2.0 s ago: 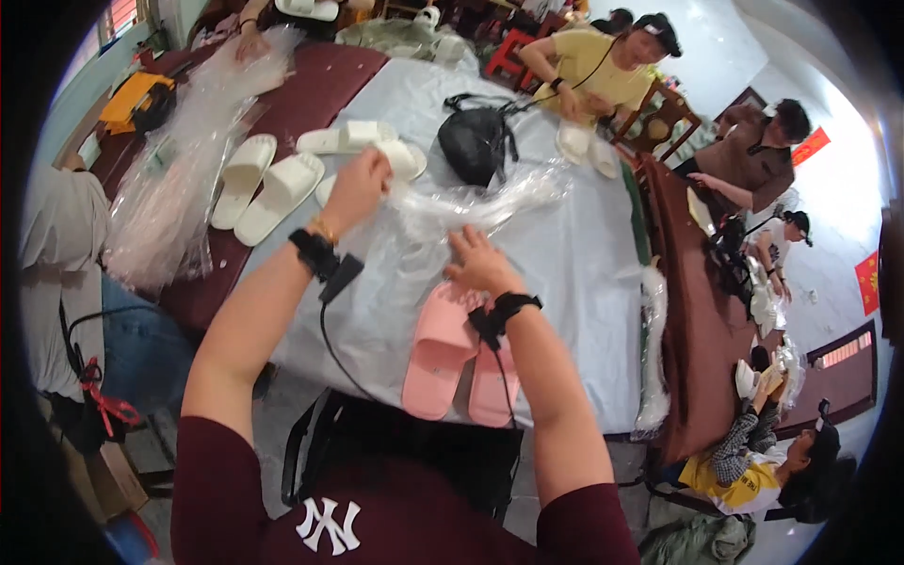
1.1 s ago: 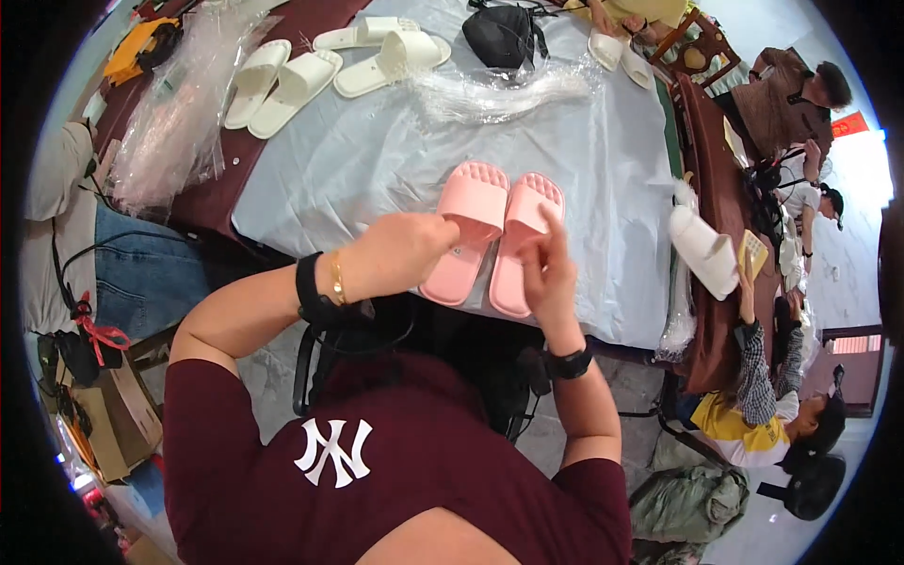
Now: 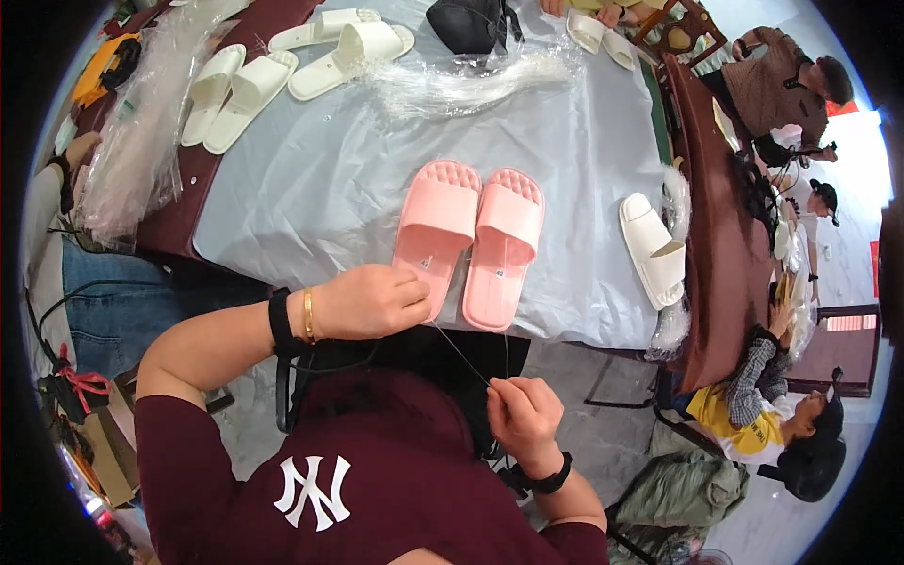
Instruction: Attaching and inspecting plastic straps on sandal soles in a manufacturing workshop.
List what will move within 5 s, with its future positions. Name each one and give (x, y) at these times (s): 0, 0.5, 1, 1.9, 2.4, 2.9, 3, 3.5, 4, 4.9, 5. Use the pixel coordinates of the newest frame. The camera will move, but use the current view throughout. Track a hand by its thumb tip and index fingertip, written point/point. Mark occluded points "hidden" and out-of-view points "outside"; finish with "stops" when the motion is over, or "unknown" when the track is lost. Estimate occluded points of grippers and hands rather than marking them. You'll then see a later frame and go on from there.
thin clear plastic tie: (466, 360) (463, 352) (482, 302) (469, 224) (491, 197) (499, 175) (493, 169) (485, 177) stops
left hand: (404, 317)/(418, 307) (409, 299)/(408, 294) (415, 273)/(427, 262) (436, 160)/(429, 161) (435, 145)/(431, 148) (468, 152)/(469, 156) (478, 153)/(479, 155) (480, 160)/(482, 162) stops
right hand: (494, 390)/(498, 385) (478, 377)/(480, 376) (481, 334)/(483, 339) (481, 254)/(486, 263) (551, 208)/(555, 199) (535, 165)/(535, 161) (519, 163)/(518, 156) (497, 171)/(496, 167) stops

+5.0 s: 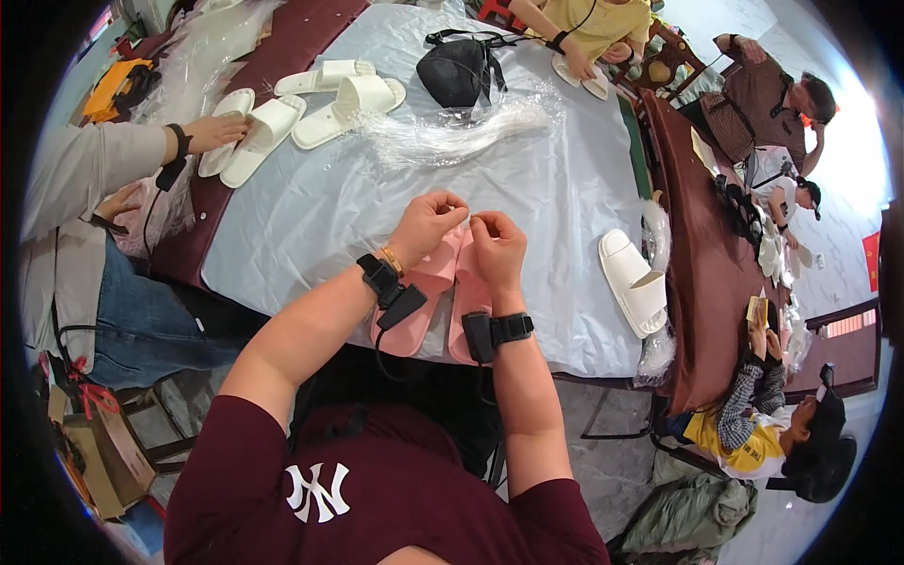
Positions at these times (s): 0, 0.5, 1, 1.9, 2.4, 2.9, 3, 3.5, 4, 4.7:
pink slide sandal: (424, 285) (424, 285) (424, 285) (424, 285) (389, 262) (256, 96) (258, 111) (237, 122) stops
pink slide sandal: (469, 292) (469, 292) (469, 292) (469, 292) (443, 312) (291, 143) (288, 136) (268, 139) stops
white slide sandal: (631, 280) (631, 280) (631, 280) (631, 280) (631, 280) (631, 280) (631, 280) (621, 274) (471, 254) (395, 258)
white slide sandal: (643, 297) (643, 297) (643, 297) (643, 297) (643, 297) (643, 297) (643, 297) (630, 288) (500, 264) (524, 300)
left hand: (465, 210)/(466, 212) (463, 222)/(462, 226) (461, 214)/(459, 211) (457, 212)/(451, 210) (433, 292)/(419, 289) (247, 129)/(245, 100) (256, 141)/(254, 105) (330, 255)/(328, 223) (443, 269)/(448, 254) (357, 208)/(366, 215)
right hand: (476, 219)/(475, 216) (474, 226)/(472, 225) (473, 220)/(472, 218) (479, 225)/(483, 217) (485, 265)/(488, 258) (587, 279)/(591, 274) (612, 281)/(623, 278) (648, 277)/(672, 288) (529, 268)/(560, 243) (557, 295)/(563, 255)

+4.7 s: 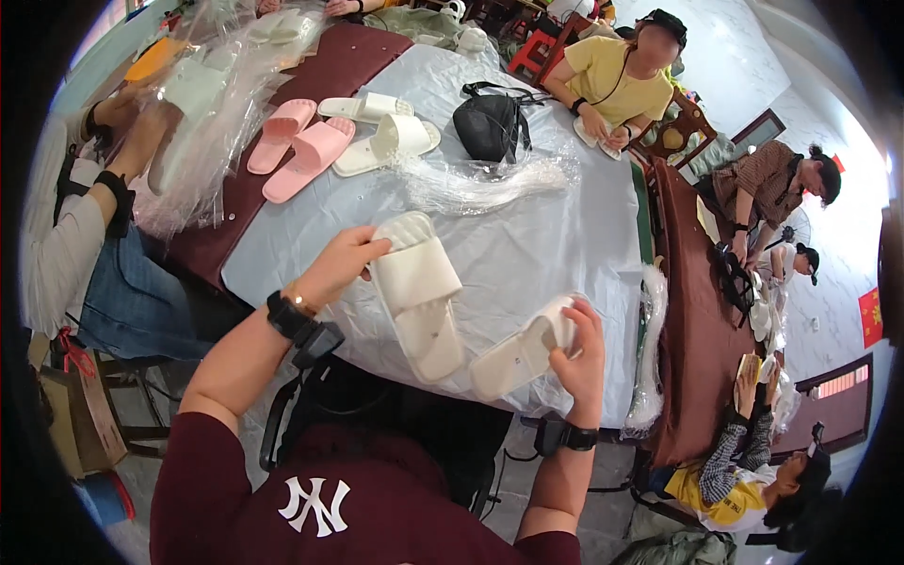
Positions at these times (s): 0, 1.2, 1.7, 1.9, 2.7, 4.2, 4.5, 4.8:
white slide sandal: (418, 295) (438, 321) stops
white slide sandal: (528, 349) (491, 335) stops
thin clear plastic tie: hidden hidden (440, 182) (428, 152) (472, 339) (455, 315) stops
left hand: (389, 244)/(395, 251) (436, 205)/(437, 205) (432, 180)/(433, 180) (425, 136)/(424, 137) (430, 328)/(441, 319) (418, 303)/(426, 293) (430, 255)/(418, 261) (440, 255)/(427, 266)
right hand: (559, 347)/(569, 311) (524, 343)/(533, 321) (517, 342)/(526, 320) (518, 342)/(526, 322) (498, 354)/(509, 321) (489, 341)/(490, 335) (477, 359)/(479, 353) (473, 367)/(473, 361)

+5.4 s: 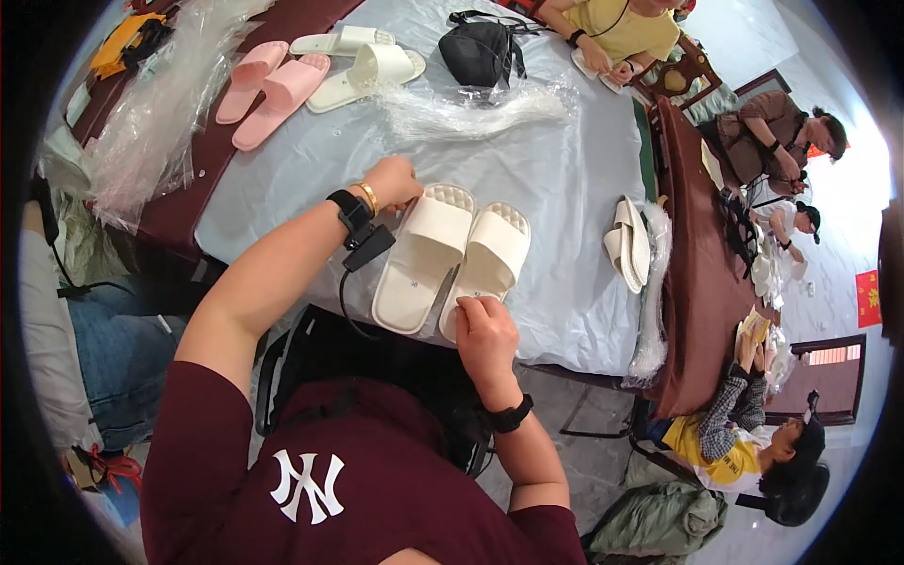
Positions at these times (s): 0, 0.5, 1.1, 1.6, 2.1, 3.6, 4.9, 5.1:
thin clear plastic tie: (441, 254) (447, 271) (448, 269) (471, 241) (509, 250) (511, 239) (474, 208) (472, 205)
left hand: (419, 190)/(407, 197) (424, 171)/(417, 175) (446, 173)/(442, 177) (482, 174)/(477, 172) (509, 231)/(523, 231) (504, 233)/(500, 232) (473, 200)/(479, 201) (467, 198)/(472, 196)
right hand: (462, 311)/(463, 304) (464, 339)/(469, 339) (438, 341)/(445, 342) (481, 282)/(486, 285) (485, 282)/(489, 281) (850, 175)/(830, 145) (482, 212)/(476, 205) (484, 210)/(481, 204)

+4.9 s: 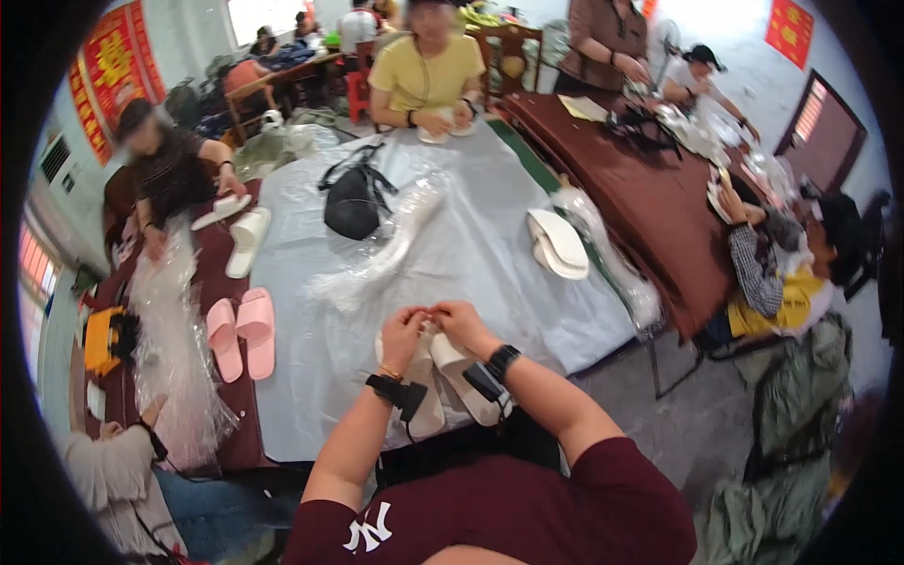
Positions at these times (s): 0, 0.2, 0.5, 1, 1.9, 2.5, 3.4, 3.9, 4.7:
thin clear plastic tie: (429, 316) (427, 316) (436, 312) (429, 313) (439, 322) (444, 321) stops
left hand: (423, 313)/(429, 310) (420, 314)/(423, 310) (429, 306)/(425, 300) (425, 316)/(429, 312) (434, 318)/(435, 315) (439, 321)/(439, 319) stops
right hand: (437, 314)/(430, 313) (436, 313)/(433, 310) (441, 306)/(440, 303) (436, 313)/(435, 310) (443, 319)/(443, 316) (447, 319)/(446, 311) (447, 322)/(447, 314) (447, 321)/(449, 315) (449, 324)/(451, 321)

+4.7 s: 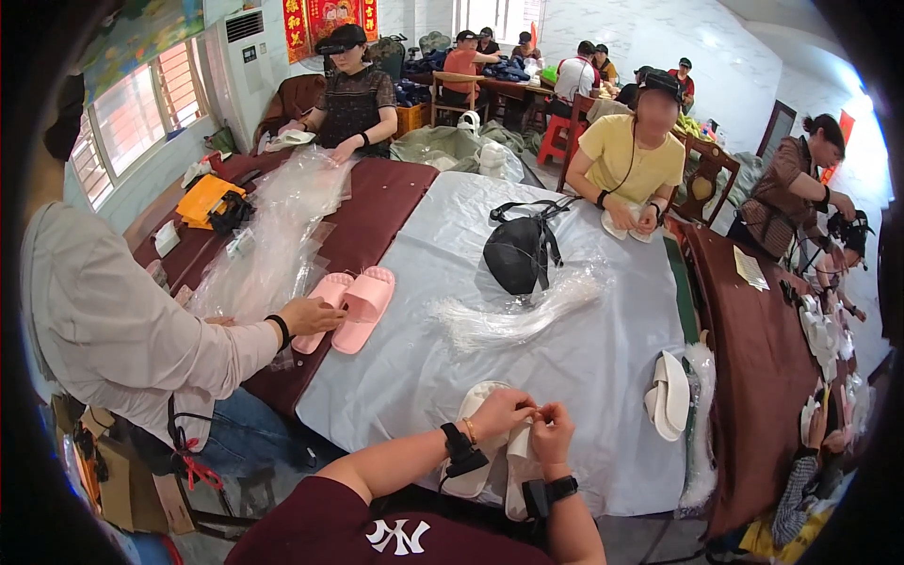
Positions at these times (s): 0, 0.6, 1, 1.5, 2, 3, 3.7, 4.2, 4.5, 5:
white slide sandal: (473, 438) (473, 438) (473, 438) (473, 438) (473, 438) (359, 291) (343, 280) stops
white slide sandal: (523, 463) (523, 463) (523, 463) (523, 463) (523, 463) (394, 333) (376, 308) stops
left hand: (532, 411)/(532, 407) (530, 404)/(529, 399) (525, 407)/(520, 405) (524, 405)/(517, 406) (512, 391)/(508, 390) (364, 322)/(357, 308) (458, 442)/(455, 428) (456, 448)/(455, 434) (459, 447)/(459, 432) (464, 449)/(466, 434)
right hand: (537, 413)/(541, 412) (536, 407)/(538, 404) (527, 409)/(531, 405) (522, 410)/(528, 408) (544, 401)/(549, 397) (543, 426)/(540, 423) (681, 421)/(696, 413) (679, 415)/(691, 418) (666, 424)/(689, 417) (676, 422)/(689, 405)

